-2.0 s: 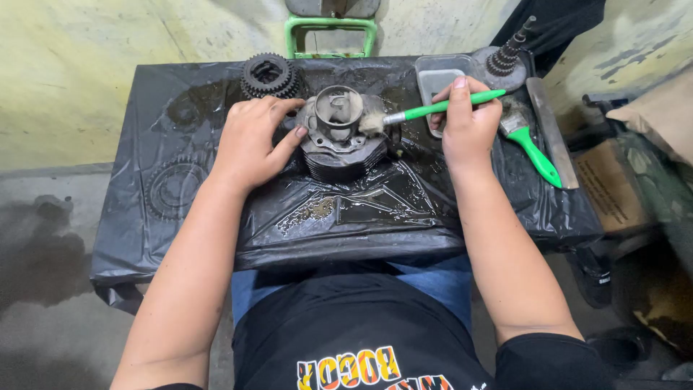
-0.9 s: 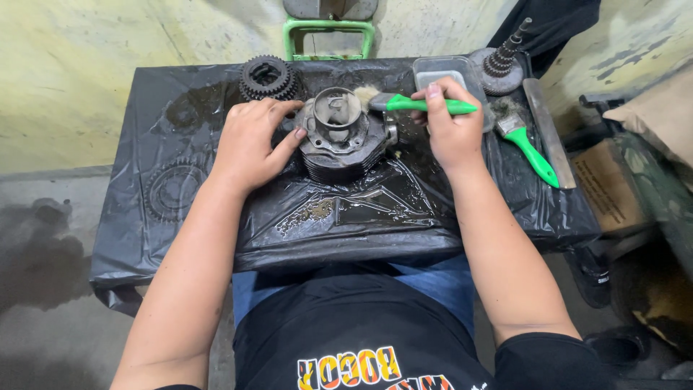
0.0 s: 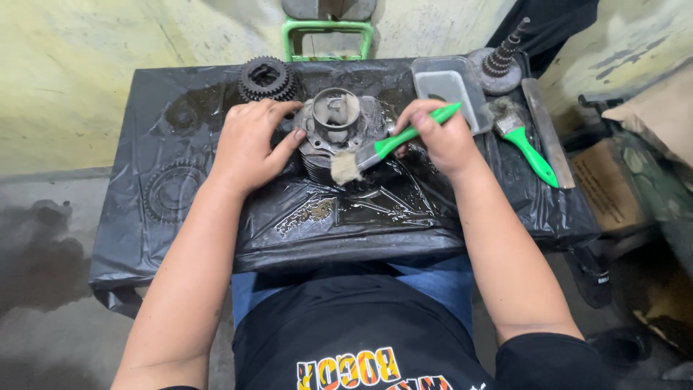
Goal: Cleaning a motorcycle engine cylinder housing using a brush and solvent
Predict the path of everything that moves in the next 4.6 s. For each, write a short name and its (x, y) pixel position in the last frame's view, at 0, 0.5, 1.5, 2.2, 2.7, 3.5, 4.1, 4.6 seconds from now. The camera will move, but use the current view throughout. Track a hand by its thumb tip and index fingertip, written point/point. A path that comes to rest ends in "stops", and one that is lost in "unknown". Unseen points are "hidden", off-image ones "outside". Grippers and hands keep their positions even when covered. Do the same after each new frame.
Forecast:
green-handled paintbrush with pale bristles: (396, 141) (406, 130) (419, 113) (433, 100) (414, 107) (431, 111) (433, 104) (400, 100)
right hand: (406, 113)/(392, 132) (422, 97)/(405, 120) (439, 93)/(422, 107) (475, 79)/(447, 96) (451, 86)/(430, 100) (463, 80)/(438, 105) (473, 79)/(446, 98) (428, 98)/(414, 97)

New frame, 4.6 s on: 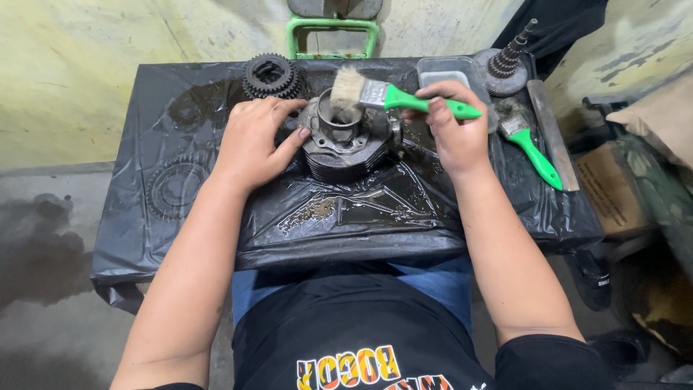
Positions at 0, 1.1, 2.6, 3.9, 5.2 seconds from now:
green-handled paintbrush with pale bristles: (405, 100) (415, 79) (425, 81) (426, 94) (430, 94)
right hand: (434, 98)/(419, 97) (440, 89)/(434, 77) (462, 79)/(448, 78) (456, 76)/(445, 92) (460, 79)/(449, 89)

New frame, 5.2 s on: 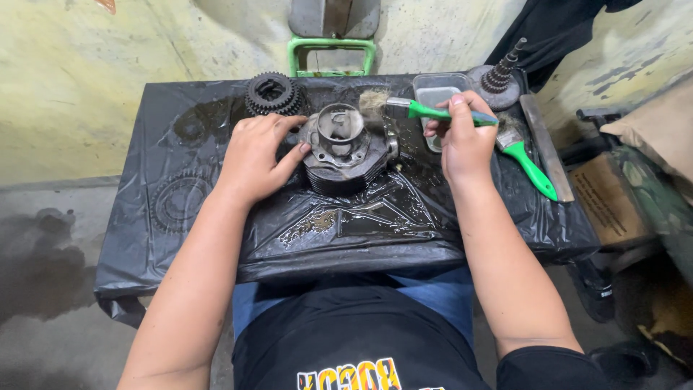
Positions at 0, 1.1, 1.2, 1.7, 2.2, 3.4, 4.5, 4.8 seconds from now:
green-handled paintbrush with pale bristles: (426, 110) (410, 112) (409, 112) (397, 113) stops
right hand: (454, 96)/(443, 106) (432, 100)/(425, 108) (432, 100)/(424, 109) (414, 109)/(408, 110) (414, 108)/(408, 109) (427, 101)/(413, 104) (422, 103)/(412, 109) (422, 102)/(413, 108)

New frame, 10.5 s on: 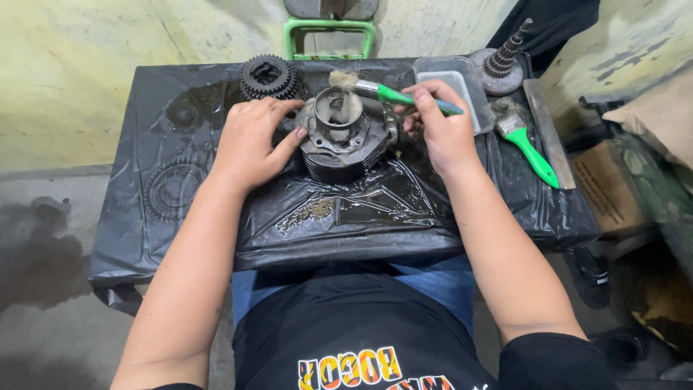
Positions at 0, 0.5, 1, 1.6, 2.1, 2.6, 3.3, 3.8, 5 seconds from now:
green-handled paintbrush with pale bristles: (395, 95) (396, 95) (397, 94) (401, 93) (403, 94) (405, 102) (393, 97) (445, 90) (414, 106)
left hand: (303, 133)/(302, 102) (302, 133)/(302, 103) (302, 132)/(302, 103) (303, 132)/(302, 103) (303, 132)/(303, 104) (304, 132)/(302, 103) (303, 133)/(302, 103) (315, 173)/(299, 103) (326, 176)/(300, 111)
right hand: (420, 89)/(408, 92) (420, 87)/(408, 92) (420, 88)/(408, 92) (424, 86)/(412, 89) (426, 85)/(415, 89) (426, 92)/(417, 96) (414, 94)/(402, 94) (454, 77)/(456, 80) (424, 81)/(422, 99)

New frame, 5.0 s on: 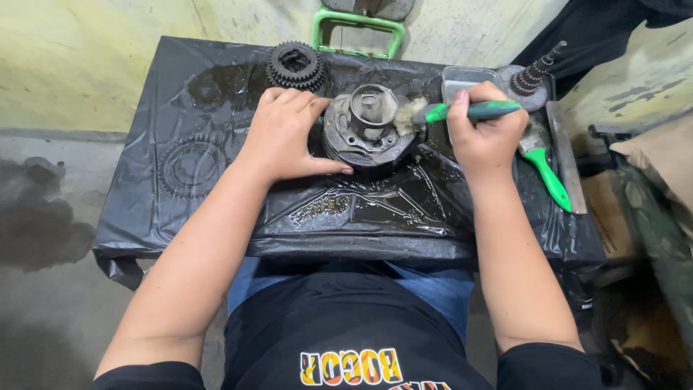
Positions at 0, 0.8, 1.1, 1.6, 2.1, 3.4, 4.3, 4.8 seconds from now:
green-handled paintbrush with pale bristles: (447, 112) (450, 92) (452, 91) (455, 91) (449, 79) (464, 103) (464, 95) (464, 98)
left hand: (348, 171)/(331, 102) (349, 177)/(328, 103) (350, 178)/(329, 102) (349, 175)/(331, 101) (313, 71)/(324, 83) (321, 114)/(330, 98) (347, 73)/(350, 67) (347, 78)/(348, 74)
right hand: (461, 87)/(456, 105) (464, 69)/(459, 83) (464, 68)/(455, 83) (466, 67)/(462, 80) (454, 61)/(450, 70) (454, 87)/(444, 104) (462, 77)/(447, 92) (463, 79)/(448, 97)

